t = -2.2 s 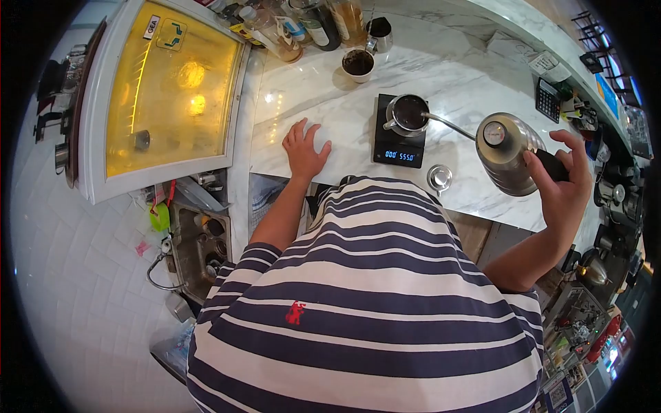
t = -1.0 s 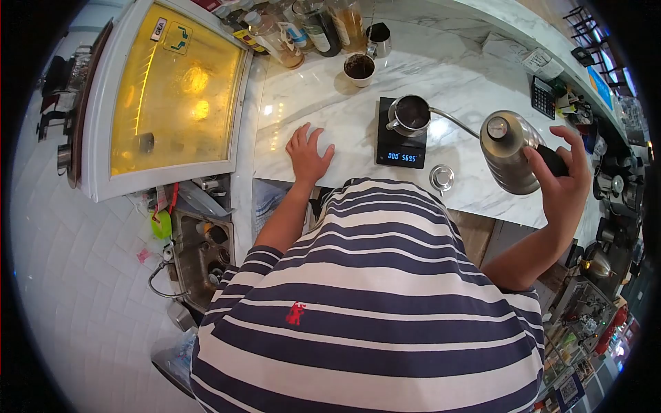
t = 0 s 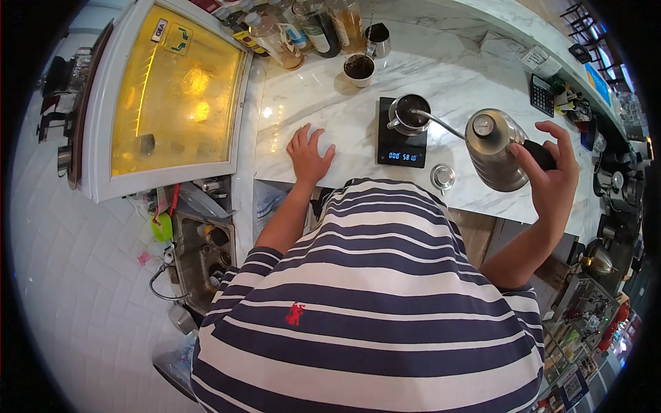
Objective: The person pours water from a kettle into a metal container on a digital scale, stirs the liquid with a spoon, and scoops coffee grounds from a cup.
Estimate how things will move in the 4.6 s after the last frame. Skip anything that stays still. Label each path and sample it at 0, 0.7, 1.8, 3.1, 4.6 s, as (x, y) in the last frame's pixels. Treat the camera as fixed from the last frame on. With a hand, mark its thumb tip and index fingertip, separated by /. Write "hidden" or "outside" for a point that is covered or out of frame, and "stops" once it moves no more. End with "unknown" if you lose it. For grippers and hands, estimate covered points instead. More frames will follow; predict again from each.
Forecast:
right hand: (516, 145)/(535, 125) (515, 145)/(535, 125) (516, 154)/(530, 151) (524, 153)/(539, 147) (525, 155)/(541, 150)

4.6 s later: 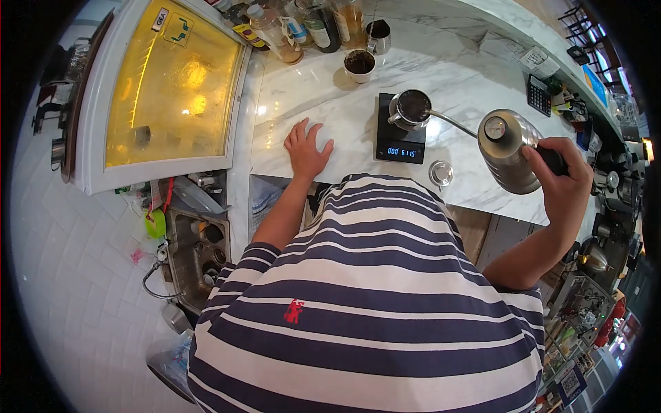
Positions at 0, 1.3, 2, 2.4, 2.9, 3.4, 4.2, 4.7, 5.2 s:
steel gooseneck kettle: (511, 151) (493, 152) (468, 117) (459, 115) (457, 110) stops
long metal bar spoon: (371, 34) (371, 34) (371, 34) (371, 34) (371, 34) (371, 34) (394, 42) (422, 55) (490, 110)
left hand: (330, 143)/(321, 126) (330, 142)/(321, 126) (331, 141)/(320, 121) (331, 141)/(320, 121) (330, 142)/(320, 121) (346, 108)/(334, 85) (362, 85)/(340, 56) (342, 122)/(328, 97) (338, 128)/(327, 108)
right hand: (527, 150)/(543, 145) (535, 159)/(542, 161) (494, 122)/(502, 127) (480, 119)/(485, 126) (473, 120)/(479, 125) (397, 41)/(406, 37) (378, 38)/(380, 44) (422, 44)/(411, 49) (508, 107)/(490, 100)

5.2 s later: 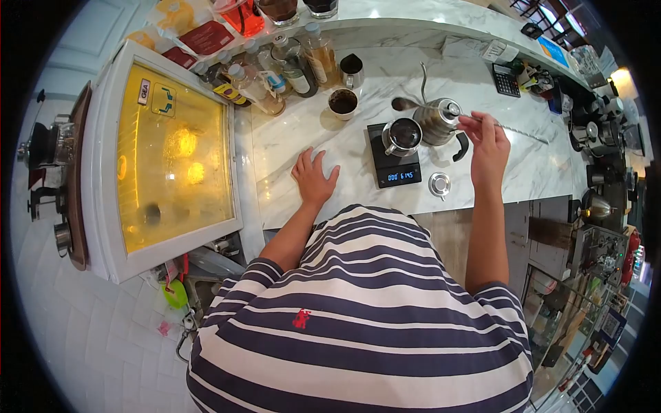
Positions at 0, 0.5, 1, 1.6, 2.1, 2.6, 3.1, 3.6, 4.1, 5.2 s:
long metal bar spoon: (472, 120) (470, 153) (459, 152) (453, 154) (448, 156) (447, 155) (437, 159) (437, 158) (437, 160) (430, 170)
left hand: (337, 168)/(323, 152) (336, 168)/(323, 152) (336, 168)/(324, 152) (382, 159)/(376, 145) (391, 153)/(388, 151) stops
right hand: (488, 114)/(471, 112) (463, 146)/(451, 144) (449, 148)/(442, 144) (445, 151)/(438, 148) (439, 151)/(433, 148) (439, 152)/(433, 149) (429, 155)/(427, 150) (428, 155)/(426, 150) (429, 156)/(427, 151) (421, 166)/(420, 161)

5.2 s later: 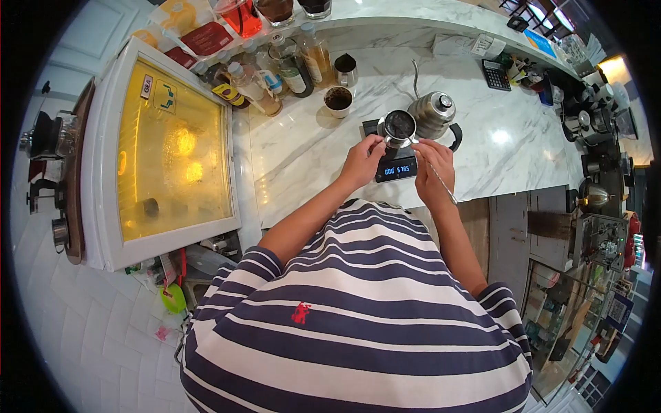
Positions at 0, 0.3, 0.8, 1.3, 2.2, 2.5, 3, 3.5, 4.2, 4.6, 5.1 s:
long metal bar spoon: (426, 160) (432, 159) (431, 156) (428, 156) (431, 147) (428, 146) (433, 144) (438, 147) stops
right hand: (416, 152)/(415, 147) (422, 150)/(421, 145) (420, 149)/(419, 144) (420, 148)/(418, 144) (423, 142)/(422, 137) (419, 141)/(418, 137) (423, 139)/(422, 135) (427, 142)/(425, 137) stops

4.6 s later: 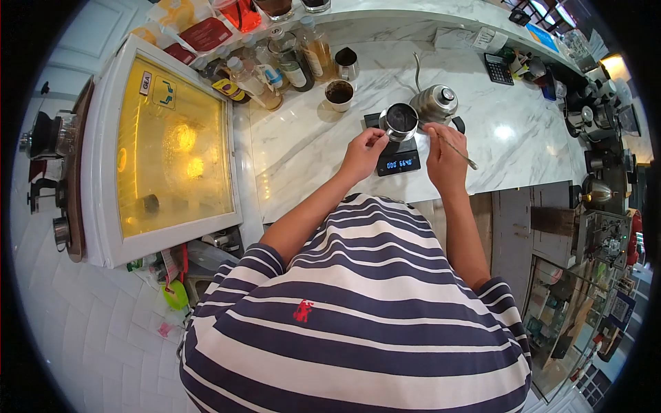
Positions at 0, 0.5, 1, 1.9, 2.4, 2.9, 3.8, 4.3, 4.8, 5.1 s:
long metal bar spoon: (439, 138) (440, 141) (436, 143) (440, 137) (447, 138) (447, 141) (441, 143) (442, 146) stops
right hand: (428, 131)/(427, 127) (429, 135)/(428, 132) (425, 134)/(423, 131) (429, 130)/(426, 128) (436, 131)/(433, 129) (435, 134)/(432, 132) (433, 134)/(428, 133) (430, 138)/(428, 134) (434, 144)/(431, 140) (434, 143)/(431, 138)

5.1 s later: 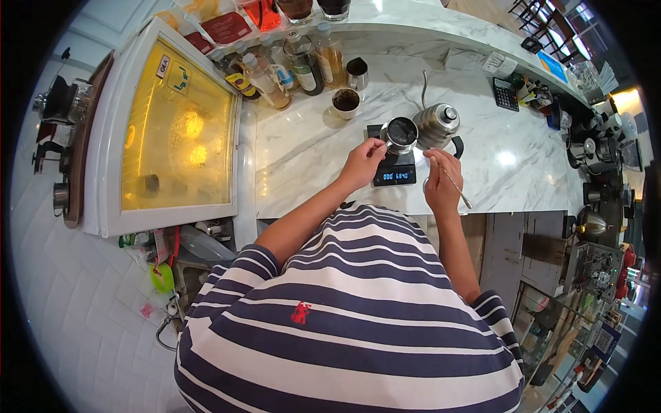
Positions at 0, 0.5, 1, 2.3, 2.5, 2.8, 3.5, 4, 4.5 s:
long metal bar spoon: (438, 166) (440, 163) (447, 159) (455, 150) (451, 157) (453, 157) (453, 154) stops
right hand: (429, 158)/(427, 153) (430, 154)/(427, 150) (438, 149)/(433, 144) (444, 142)/(438, 140) (439, 149)/(432, 147) (443, 149)/(436, 146) (446, 146)/(437, 143) (441, 147)/(436, 144) (435, 148)/(429, 146)

